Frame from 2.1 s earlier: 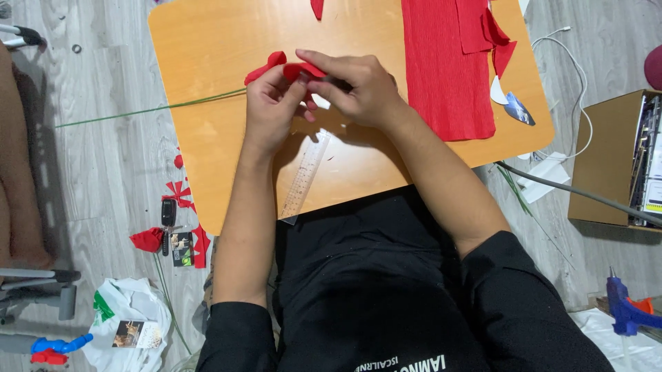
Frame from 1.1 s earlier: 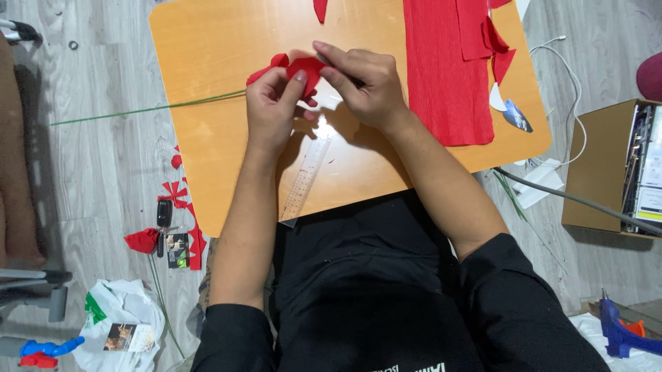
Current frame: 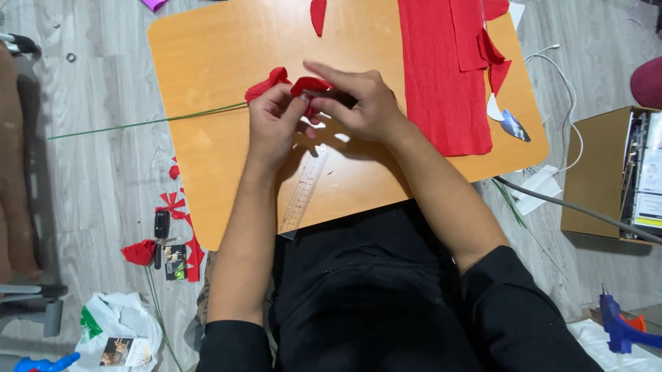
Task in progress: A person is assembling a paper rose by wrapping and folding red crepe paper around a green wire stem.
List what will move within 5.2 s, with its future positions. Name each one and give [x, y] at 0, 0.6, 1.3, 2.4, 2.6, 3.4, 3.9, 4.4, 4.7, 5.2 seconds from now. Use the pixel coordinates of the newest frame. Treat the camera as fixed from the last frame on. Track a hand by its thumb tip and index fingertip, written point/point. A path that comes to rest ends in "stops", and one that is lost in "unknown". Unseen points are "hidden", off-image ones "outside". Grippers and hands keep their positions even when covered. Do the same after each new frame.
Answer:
red crepe paper petal: [309, 86] [305, 84] [298, 81] [306, 82] [314, 88] [315, 88] [304, 78] [317, 96] [308, 95] [297, 74]
metal scissors: [344, 99] [347, 97] [354, 85] [356, 95] [346, 99] [346, 100] [362, 87] [352, 104] [362, 93] [355, 93]
left hand: [305, 97]/[310, 97] [303, 93]/[309, 95] [295, 87]/[302, 84] [306, 91]/[313, 90] [308, 99]/[318, 104] [312, 101]/[322, 97] [300, 84]/[309, 93] [315, 100]/[323, 98] [309, 96]/[317, 97] [293, 81]/[302, 75]
right hand: [316, 105]/[306, 65] [319, 103]/[325, 36] [326, 88]/[336, 31] [325, 100]/[337, 26] [319, 114]/[306, 60] [320, 111]/[310, 57] [336, 85]/[341, 46] [325, 104]/[306, 85] [320, 93]/[307, 81] [330, 95]/[338, 48]

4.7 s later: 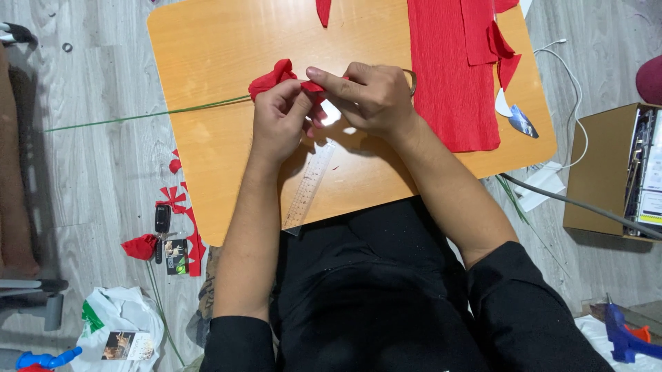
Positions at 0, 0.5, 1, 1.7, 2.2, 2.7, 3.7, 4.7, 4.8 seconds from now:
red crepe paper petal: [312, 89] [302, 67] [317, 83] [320, 84] [306, 72] [311, 76] [307, 74] [305, 76] [306, 86]
metal scissors: [367, 88] [361, 88] [358, 97] [355, 95] [353, 91] [359, 89] [356, 85] [347, 93] [350, 97]
left hand: [313, 90]/[322, 91] [297, 74]/[307, 68] [312, 88]/[314, 83] [310, 85]/[317, 81] [302, 81]/[304, 68] [305, 82]/[310, 68] [297, 80]/[300, 64] [314, 96]/[314, 75] [312, 91]/[316, 85]
right hand: [324, 87]/[311, 75] [334, 90]/[344, 41] [323, 87]/[316, 65] [322, 89]/[310, 65] [322, 92]/[336, 25] [327, 76]/[319, 51] [330, 89]/[329, 43] [321, 102]/[312, 60] [320, 99]/[308, 75]

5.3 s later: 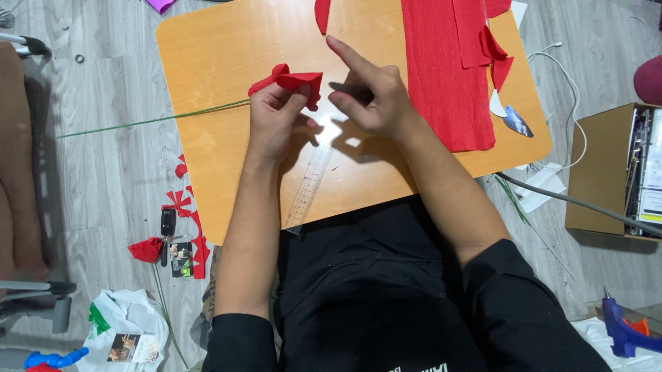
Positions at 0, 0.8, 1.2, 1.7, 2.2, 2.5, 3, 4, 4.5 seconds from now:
red crepe paper petal: [303, 84] [307, 87] [320, 99] [314, 91] [315, 82] [334, 80] [331, 74] [317, 76] [323, 83]
metal scissors: [356, 93] [355, 94] [354, 103] [351, 100] [374, 83] [361, 93] [389, 71] [361, 87] [361, 89]
left hand: [307, 90]/[312, 84] [308, 96]/[312, 90] [316, 109]/[324, 101] [314, 105]/[320, 87] [314, 92]/[318, 87] [328, 93]/[340, 83] [323, 81]/[332, 88] [315, 84]/[320, 83] [322, 90]/[329, 85]
right hand: [330, 97]/[332, 40] [323, 101]/[325, 44] [329, 101]/[312, 85] [323, 109]/[321, 44] [346, 78]/[348, 41] [332, 101]/[327, 47] [364, 60]/[361, 30] [330, 89]/[335, 27] [326, 89]/[315, 70]

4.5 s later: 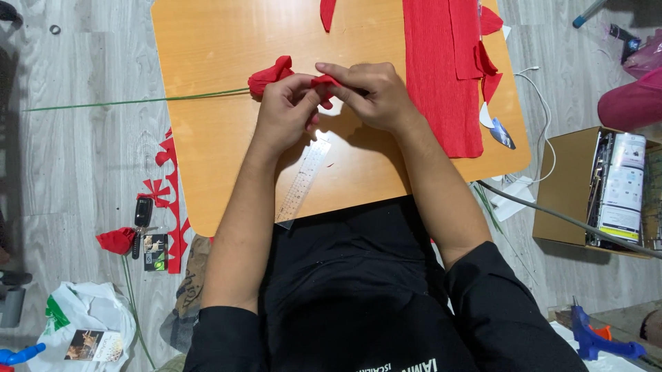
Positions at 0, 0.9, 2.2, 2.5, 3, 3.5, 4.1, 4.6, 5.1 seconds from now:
metal scissors: [361, 92] [358, 92] [362, 98] [352, 102] [361, 90] [350, 101] [355, 96] stops
left hand: [324, 89]/[330, 86] [325, 87]/[328, 87] [310, 87]/[311, 80] [319, 92]/[321, 88] [316, 86]/[319, 86] [320, 97]/[321, 86] [309, 83]/[312, 76] [319, 92]/[322, 80] [309, 90]/[317, 75]
right hand: [327, 89]/[318, 68] [329, 88]/[321, 69] [330, 97]/[347, 51] [320, 111]/[321, 61] [320, 88]/[322, 66] [320, 106]/[318, 58] [322, 98]/[345, 39] [326, 86]/[321, 66] [317, 95]/[315, 51]

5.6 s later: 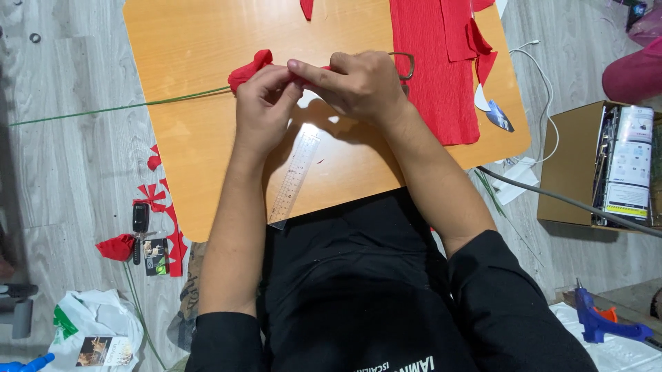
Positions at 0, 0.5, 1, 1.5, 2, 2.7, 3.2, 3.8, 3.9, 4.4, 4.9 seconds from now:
red crepe paper petal: [308, 74] [297, 65] [308, 83] [297, 77] [299, 70] [303, 74] [300, 71] [301, 75] [294, 72] [299, 74] [297, 66]
metal scissors: [354, 76] [352, 77] [350, 81] [353, 79] [334, 79] [337, 85] [349, 76] [349, 84] [347, 82] [335, 85] [347, 74]
left hand: [301, 84]/[306, 73] [291, 71]/[292, 59] [299, 91]/[306, 80] [296, 78]/[300, 71] [301, 81]/[303, 67] [305, 89]/[306, 67] [302, 80]/[304, 65] [301, 79]/[304, 69] [298, 76]/[302, 71] [306, 89]/[306, 72] [294, 72]/[300, 61]
right hand: [301, 81]/[289, 62] [311, 78]/[310, 46] [308, 88]/[291, 64] [305, 80]/[299, 56] [303, 90]/[296, 42] [303, 97]/[319, 21] [312, 65]/[312, 43] [309, 76]/[302, 55] [308, 74]/[302, 51] [301, 96]/[298, 42] [312, 75]/[324, 23]

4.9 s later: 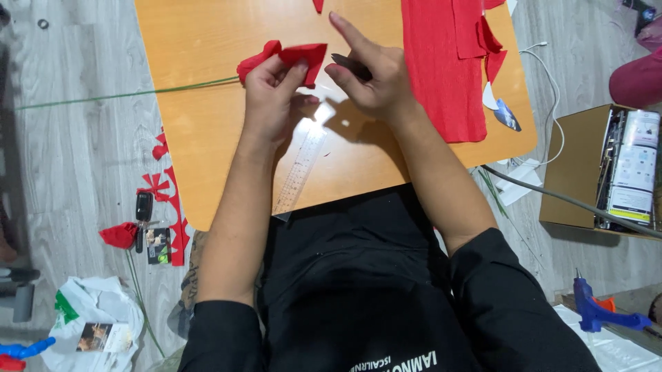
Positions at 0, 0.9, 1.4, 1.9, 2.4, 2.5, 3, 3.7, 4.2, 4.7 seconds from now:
red crepe paper petal: [306, 59] [305, 58] [292, 45] [313, 54] [321, 47] [317, 51] [279, 35] [304, 57] [300, 53] [299, 49]
metal scissors: [357, 68] [371, 58] [357, 80] [369, 86] [369, 86] [369, 86] [363, 82] [339, 76] [349, 75] [340, 72]
left hand: [304, 64]/[309, 54] [304, 66]/[302, 54] [289, 58]/[292, 44] [307, 67]/[305, 54] [314, 69]/[312, 55] [315, 70]/[305, 43] [273, 49]/[271, 35] [294, 63]/[302, 54] [298, 54]/[302, 50] [293, 53]/[299, 50]
right hand: [322, 68]/[336, 16] [339, 50]/[359, 1] [314, 77]/[331, 70] [314, 64]/[314, 59] [320, 55]/[320, 49] [319, 59]/[319, 48] [326, 77]/[338, 68] [308, 83]/[318, 18] [317, 63]/[305, 36] [312, 76]/[324, 14]

